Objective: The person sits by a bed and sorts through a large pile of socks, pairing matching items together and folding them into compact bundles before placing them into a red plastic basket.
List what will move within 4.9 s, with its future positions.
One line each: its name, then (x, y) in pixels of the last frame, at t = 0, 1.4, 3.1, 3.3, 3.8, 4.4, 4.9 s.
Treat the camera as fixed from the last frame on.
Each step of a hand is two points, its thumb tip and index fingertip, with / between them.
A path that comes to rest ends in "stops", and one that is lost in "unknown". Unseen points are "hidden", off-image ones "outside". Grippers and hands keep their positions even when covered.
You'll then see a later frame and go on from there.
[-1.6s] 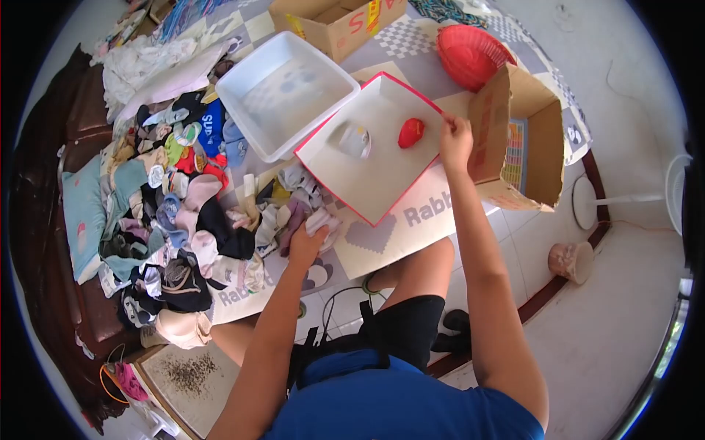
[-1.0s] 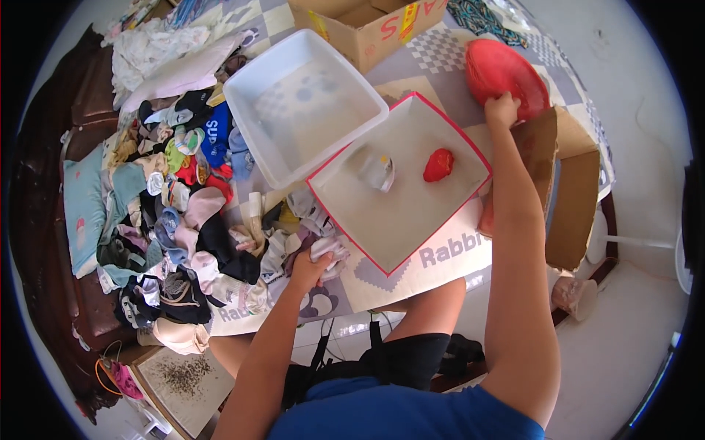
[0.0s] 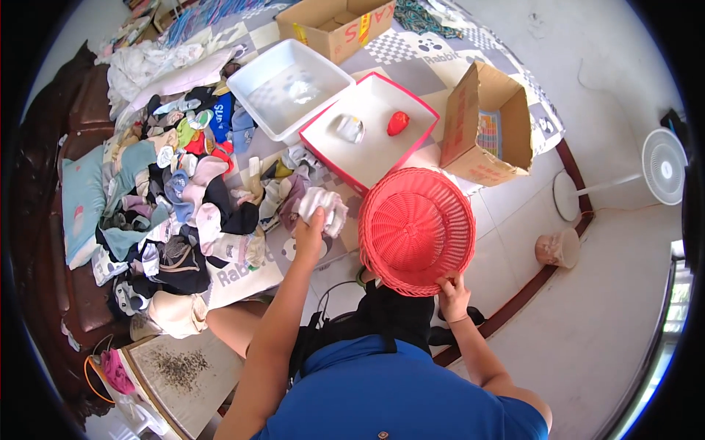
red plastic basket: (418, 231) (395, 197) (399, 174) stops
white striped sock bundle: (323, 208) (387, 187) stops
pale gray-green sock pair: (349, 129) (346, 113) (333, 234) (324, 244) (323, 269) (326, 266) (320, 249)
left hand: (315, 207)/(318, 205) (329, 114)/(332, 114) (329, 248)/(319, 237) (308, 252)/(306, 244) (299, 266)/(304, 256) (289, 252)/(296, 241) (321, 267)/(326, 257)
right hand: (442, 287)/(438, 281) (415, 254)/(414, 243) (343, 238)/(347, 214) (341, 243)/(336, 226) (333, 252)/(316, 246) (332, 237)/(311, 239) (330, 207)/(323, 203)

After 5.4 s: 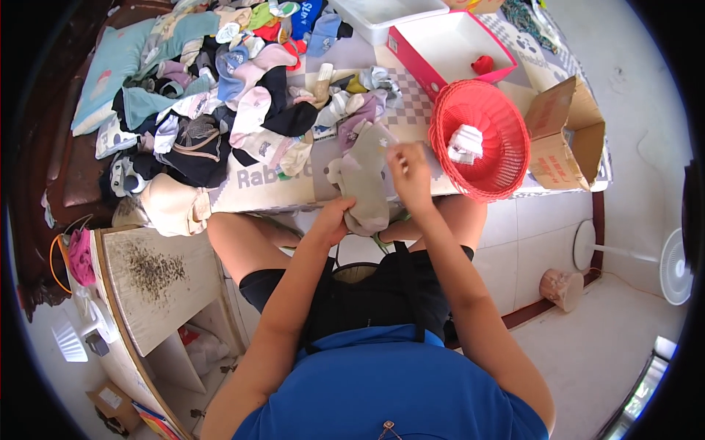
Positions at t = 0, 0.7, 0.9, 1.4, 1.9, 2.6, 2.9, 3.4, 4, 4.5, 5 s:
pale gray-green sock pair: (363, 181) (365, 173) (369, 175) (378, 183) (376, 197) (375, 195) (382, 192) (376, 196) (375, 191) (375, 195) (379, 196)
left hand: (355, 196)/(365, 191) (359, 195)/(371, 192) (365, 200)/(374, 198) (378, 209)/(384, 199) (368, 197)/(382, 195) (376, 201)/(385, 193) (382, 208)/(391, 197) (369, 195)/(375, 183) (374, 198)/(371, 179) (375, 199)/(373, 184) (377, 199)/(381, 182)
right hand: (385, 166)/(393, 149) (375, 230)/(372, 217) (383, 231)/(376, 217) (387, 214)/(395, 203) (397, 232)/(391, 220) (389, 221)/(394, 201) (391, 212)/(390, 201) (406, 198)/(400, 198) (401, 196)/(401, 195) (386, 201)/(393, 189) (388, 198)/(397, 192)

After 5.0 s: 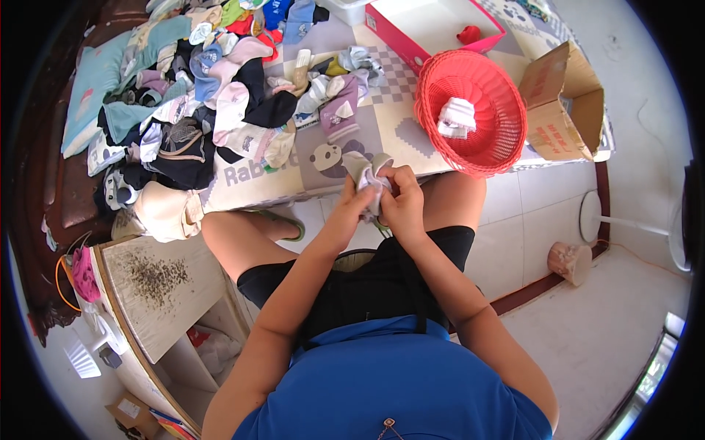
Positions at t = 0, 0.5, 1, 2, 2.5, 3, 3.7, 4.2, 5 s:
pale gray-green sock pair: (367, 179) (361, 176) (372, 180) (360, 182) (361, 169) (382, 162) (490, 100) stops
light pink sock pair: (245, 51) (245, 51) (245, 51) (245, 51) (245, 51) (245, 51) (245, 51) (282, 91) (384, 174)
left hand: (365, 184)/(368, 165) (351, 177)/(372, 169) (370, 196)/(374, 176) (361, 204)/(361, 169) (363, 186)/(363, 168) (355, 188)/(361, 175) (235, 65)/(220, 55) (267, 80)/(260, 58) (375, 174)/(366, 123)
right hand: (376, 181)/(386, 174) (363, 198)/(355, 185) (393, 182)/(390, 169) (371, 163)/(368, 162) (364, 184)/(372, 163) (408, 160)/(387, 159) (429, 188)/(403, 185) (373, 162)/(365, 151) (381, 159)/(374, 158)

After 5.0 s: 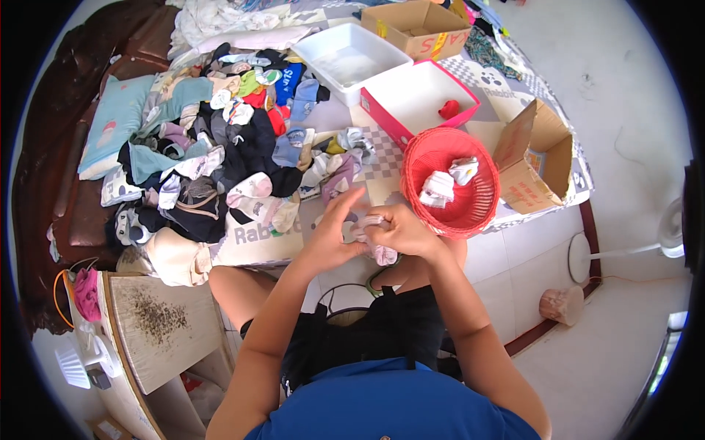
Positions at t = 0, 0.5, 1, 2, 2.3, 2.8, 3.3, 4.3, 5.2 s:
light pink sock pair: (376, 239) (356, 256) (329, 247) (353, 257) (360, 252) (346, 227) (341, 206) (357, 244) (350, 225)
left hand: (368, 239)/(362, 197) (356, 244)/(360, 245) (326, 232)/(339, 224) (358, 246)/(363, 238) (364, 253)/(364, 244) (349, 223)/(355, 216) (336, 210)/(332, 193) (307, 200)/(319, 206) (341, 233)/(360, 231)
right hand: (373, 227)/(368, 226) (361, 236)/(360, 205) (386, 210)/(378, 199) (391, 202)/(386, 200) (369, 221)/(368, 212) (378, 205)/(390, 179) (370, 220)/(371, 216) (384, 247)/(383, 245) (362, 251)/(364, 256)

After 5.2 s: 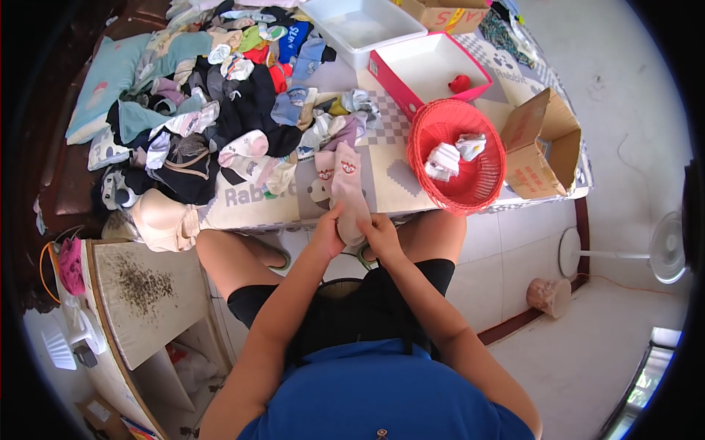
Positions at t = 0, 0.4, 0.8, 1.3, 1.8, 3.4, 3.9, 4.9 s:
light pink sock pair: (347, 191) (347, 194) (344, 197) (313, 197) (297, 195) (335, 207) (338, 204) (359, 211)
left hand: (338, 198)/(357, 198) (342, 201)/(359, 201) (347, 208)/(359, 208) (303, 185)/(318, 176) (279, 181)/(289, 168) (330, 196)/(344, 190) (343, 207)/(349, 192) (364, 236)/(370, 213)
right hand: (358, 219)/(360, 225) (359, 224)/(365, 225) (379, 233)/(369, 210) (373, 189)/(377, 172) (348, 256)/(343, 251) (355, 237)/(344, 227) (363, 232)/(360, 208) (374, 215)/(392, 185)

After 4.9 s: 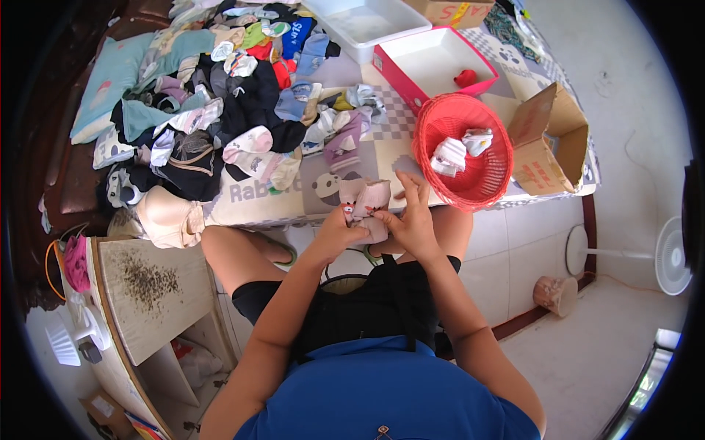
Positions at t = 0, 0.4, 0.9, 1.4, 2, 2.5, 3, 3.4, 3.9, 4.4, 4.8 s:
light pink sock pair: (365, 207) (369, 213) (374, 200) (369, 206) (369, 202) (352, 214) (372, 210) (365, 216) (373, 209) (379, 192) (362, 199)
left hand: (369, 232)/(375, 209) (373, 235)/(378, 206) (362, 225)/(371, 203) (366, 224)/(366, 206) (358, 217)/(365, 195) (352, 217)/(358, 194) (367, 225)/(364, 205) (368, 220)/(368, 202) (362, 210)/(365, 195) (365, 206)/(358, 185) (358, 208)/(349, 183)
right hand: (380, 211)/(398, 180) (392, 213)/(381, 205) (380, 211)/(380, 189) (382, 214)/(379, 195) (374, 211)/(381, 196) (364, 231)/(367, 221) (380, 205)/(373, 194) (373, 225)/(361, 208) (379, 210)/(368, 197) (384, 197)/(383, 183) (368, 210)/(364, 199)

